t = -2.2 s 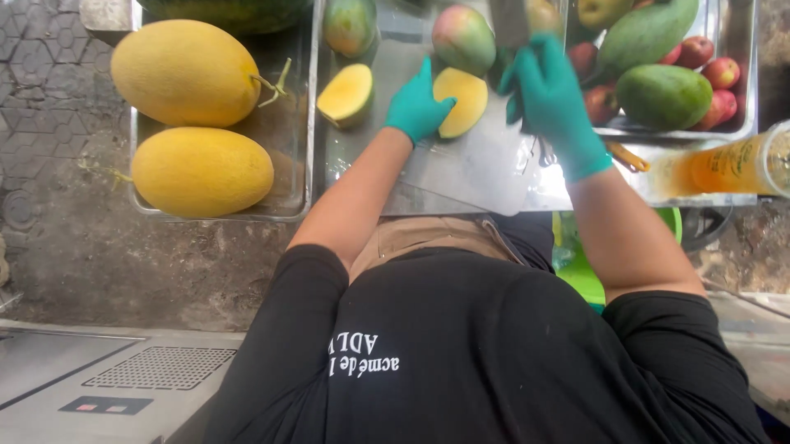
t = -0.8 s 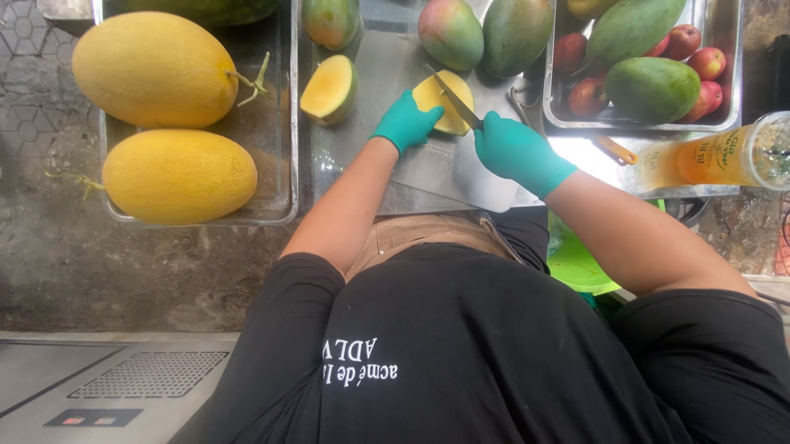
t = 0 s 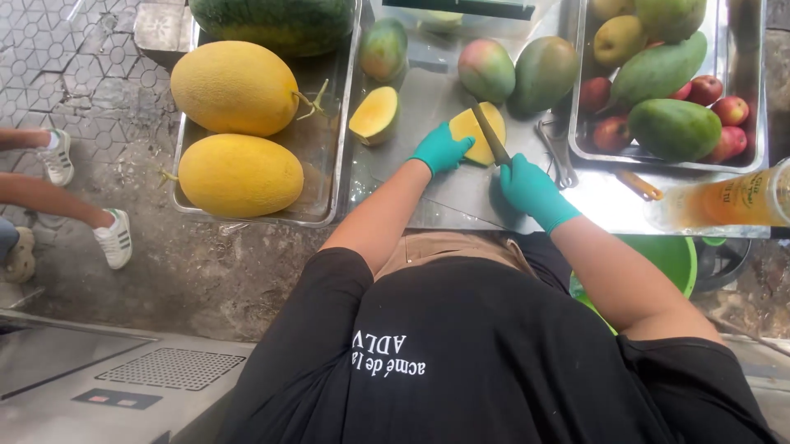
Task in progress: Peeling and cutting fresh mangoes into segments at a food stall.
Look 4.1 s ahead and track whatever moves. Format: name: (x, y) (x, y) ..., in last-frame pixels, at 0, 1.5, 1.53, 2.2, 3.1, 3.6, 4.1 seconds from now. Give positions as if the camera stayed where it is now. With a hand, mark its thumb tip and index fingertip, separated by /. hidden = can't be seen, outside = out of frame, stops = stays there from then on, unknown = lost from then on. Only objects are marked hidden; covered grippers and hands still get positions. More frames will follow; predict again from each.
kitchen knife: (490, 136) (480, 139) (479, 141) (483, 133) (496, 149) (499, 120) hidden
yellow mango half: (479, 132) (477, 131) (478, 131) (475, 130) (463, 121) (468, 83) hidden
left hand: (473, 138)/(467, 132) (459, 141)/(456, 139) (460, 141)/(455, 140) (462, 146)/(449, 137) (475, 123)/(440, 98) (470, 80)/(443, 58) unknown
right hand: (502, 168)/(513, 167) (502, 168)/(516, 167) (501, 168)/(515, 166) (508, 170)/(521, 173) (507, 177)/(511, 183) (511, 148)/(520, 152) outside/(535, 6)

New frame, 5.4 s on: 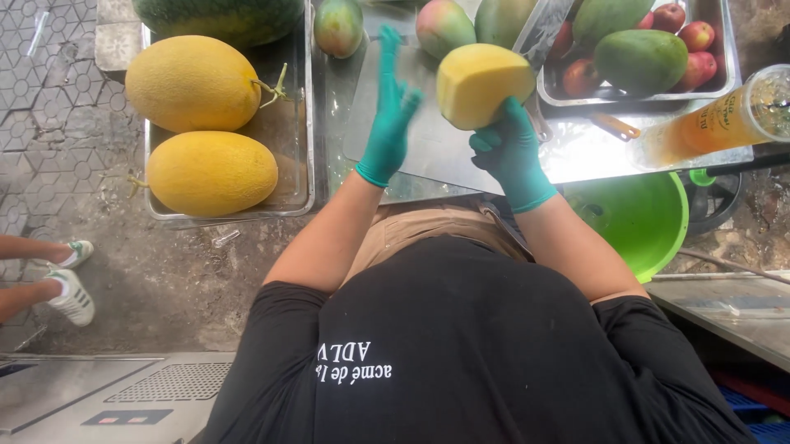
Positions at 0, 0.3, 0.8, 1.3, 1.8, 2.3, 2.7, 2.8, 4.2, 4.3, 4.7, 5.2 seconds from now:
kitchen knife: (541, 35) (512, 43) (492, 45) (499, 54) (433, 142) (435, 142) (413, 146) (411, 147) (397, 137) (396, 139) (400, 126) (399, 136)
thick mango piece with pit: (484, 85) (449, 93) (441, 110) (411, 82) (419, 80) (426, 89) (433, 109) (431, 110) (425, 136) (424, 137) (427, 136) (420, 150)
left hand: (443, 122)/(406, 54) (438, 118)/(432, 91) (443, 120)/(435, 73) (376, 75)/(422, 62) (386, 65)/(412, 59) (387, 71)/(420, 72) (406, 85)/(436, 90) (404, 85)/(434, 90) (400, 105)/(425, 114) (404, 108)/(429, 119) (406, 111)/(430, 123) (407, 118)/(430, 127)
right hand: (504, 102)/(489, 104) (474, 126)/(466, 102) (451, 138)/(461, 80) (457, 128)/(462, 97) (469, 176)/(478, 173) (473, 169)/(490, 170) (449, 169)/(468, 164) (448, 170)/(467, 164) (445, 166)/(463, 162) stops

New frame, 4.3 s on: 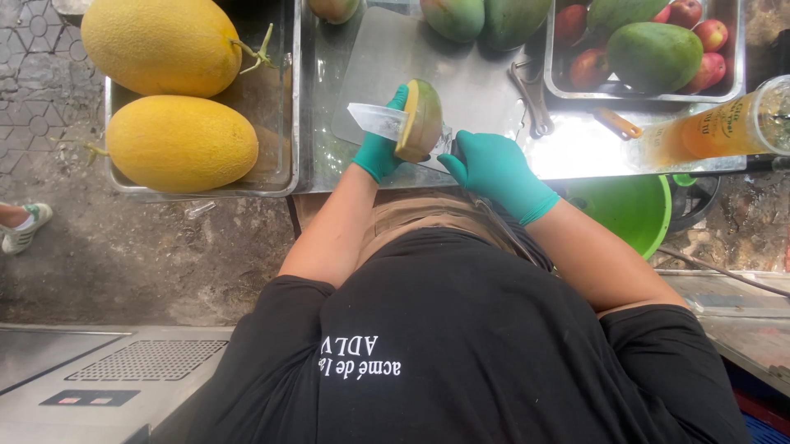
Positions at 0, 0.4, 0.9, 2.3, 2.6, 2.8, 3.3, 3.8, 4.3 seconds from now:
kitchen knife: (393, 125) (398, 111) (396, 121) (408, 77) (410, 57) (426, 23) (421, 67) (416, 116) (415, 121)
thick mango piece with pit: (420, 121) (424, 120) (416, 133) (426, 120) (417, 118) (410, 109) (387, 68) (398, 61) (405, 67)
yellow mango wedge: hidden hidden hidden hidden (441, 75) (467, 23) hidden hidden hidden
left hand: (402, 89)/(427, 104) (404, 93)/(428, 108) (404, 101)/(427, 112) (420, 99)/(438, 106) (408, 85)/(434, 102) (402, 76)/(434, 94) (364, 46)/(389, 24) (366, 42)/(399, 30) (378, 46)/(413, 40)
right hand: (443, 159)/(462, 154) (444, 154)/(462, 152) (447, 153)/(463, 157) (454, 122)/(446, 68) (454, 98)/(443, 64) (463, 60)/(451, 75) outside (462, 157)/(452, 103) (456, 163)/(448, 122)

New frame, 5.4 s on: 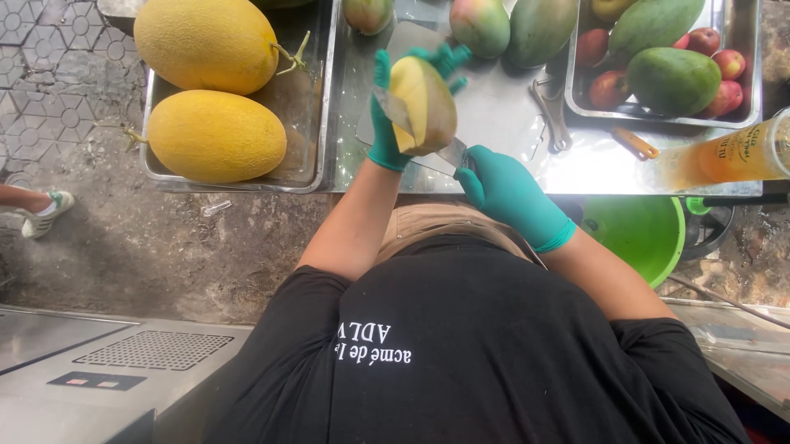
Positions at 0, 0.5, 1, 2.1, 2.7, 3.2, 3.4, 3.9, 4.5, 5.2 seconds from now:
kitchen knife: (432, 139) (398, 133) (410, 102) hidden (443, 99) (740, 305) (747, 320) (705, 231) (633, 165) (595, 163)
thick mango piece with pit: (422, 106) (418, 137) (426, 127) (433, 109) (420, 143) (598, 234) (604, 230) hidden hidden hidden
red-green mango: (479, 25) (479, 25) (479, 25) (479, 25) (479, 25) (479, 25) (479, 25) (479, 25) (479, 25) (518, 52)
yellow mango wedge: hidden hidden hidden hidden (470, 89) (470, 89) (470, 89) (466, 112) (489, 133) hidden
left hand: (386, 61)/(429, 52) (403, 80)/(418, 87) (411, 76)/(428, 85) (419, 109)/(429, 121) (398, 146)/(415, 135) (555, 227)/(556, 228) (565, 182)/(577, 167) (445, 132)/(448, 74) (475, 134)/(470, 103) (500, 91)/(526, 30)
right hand: (456, 174)/(468, 165) (444, 182)/(448, 174) (444, 165)/(440, 161) (452, 125)/(460, 148) (465, 118)/(465, 148) (755, 298)/(702, 294) (767, 320)/(716, 312) (685, 265)/(673, 250) (624, 230)/(603, 220) (599, 219)/(578, 217)

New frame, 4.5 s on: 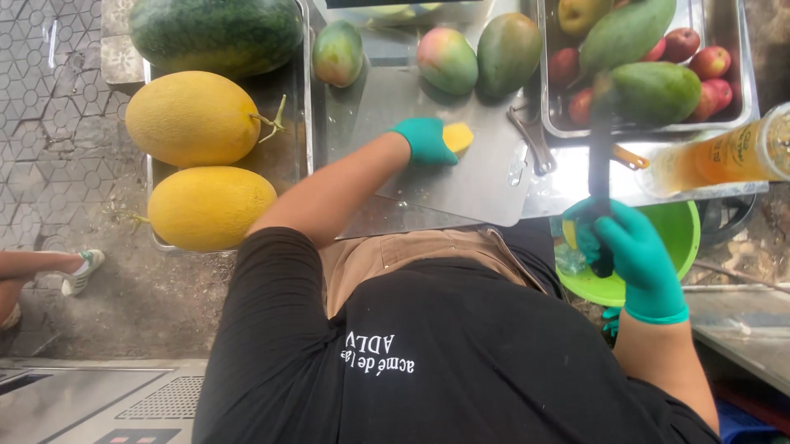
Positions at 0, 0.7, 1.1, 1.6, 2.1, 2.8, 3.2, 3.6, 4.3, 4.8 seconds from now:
kitchen knife: (600, 154) (563, 155) (542, 165) (529, 168) (487, 143) (457, 132) (442, 122) (446, 121) (454, 142) (459, 131)
red-green mango: (447, 62) (466, 58) (444, 104) (423, 143) (426, 154) (432, 145) (431, 142) (435, 143) (434, 149) (427, 154)
left hand: (449, 137)/(440, 107) (468, 91)/(483, 25) (438, 125)/(431, 66) (428, 144)/(430, 138) (440, 183)/(411, 107) (445, 175)/(416, 119) (447, 172)/(416, 127) (447, 168)/(416, 116) (441, 173)/(415, 120) (439, 181)/(413, 127)
right hand: (599, 221)/(578, 214) (574, 213)/(554, 213) (555, 228)/(544, 222) (537, 219)/(520, 219) (503, 189)/(504, 184) (482, 169)/(494, 170) (463, 152)/(474, 153) (465, 152)/(475, 156) (470, 161)/(480, 167) (472, 173)/(483, 166)

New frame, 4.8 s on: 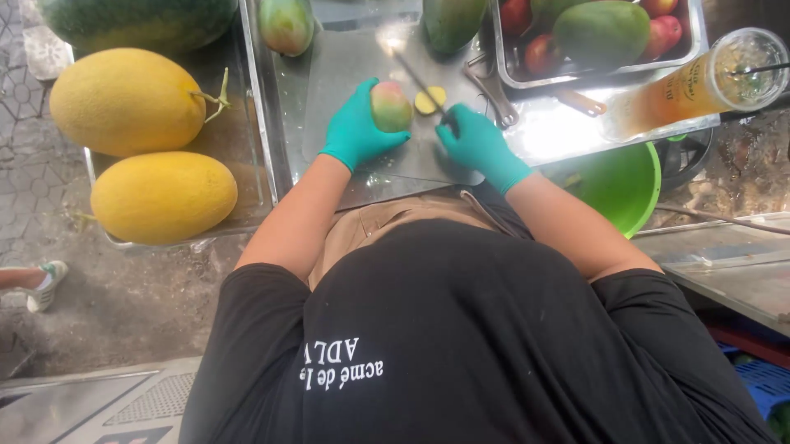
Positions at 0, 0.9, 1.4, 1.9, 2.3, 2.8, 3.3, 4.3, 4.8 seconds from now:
kitchen knife: (422, 86) (489, 89) (632, 175) (450, 94) (470, 155) (416, 151) (393, 141) (383, 140) (382, 141)
red-green mango: (390, 107) (372, 155) (392, 130) (343, 97) (380, 106) (390, 89) (385, 104) (373, 134) (359, 142)
small round mango end slice: (430, 100) (489, 125) hidden hidden hidden hidden hidden hidden hidden
left hand: (405, 139)/(373, 84) (388, 173)/(361, 127) (401, 176)/(398, 98) (309, 113)/(316, 63) (316, 84)/(371, 52) (336, 76)/(374, 35) (331, 93)/(370, 62) (311, 111)/(360, 82) (336, 144)/(335, 88)
right hand: (439, 130)/(450, 123) (488, 140)/(492, 128) (586, 198)/(599, 199) (458, 165)/(440, 171) (476, 173)/(450, 179) (462, 190)/(476, 191) (446, 181)/(455, 178) (427, 181)/(430, 193) (425, 182)/(425, 194)

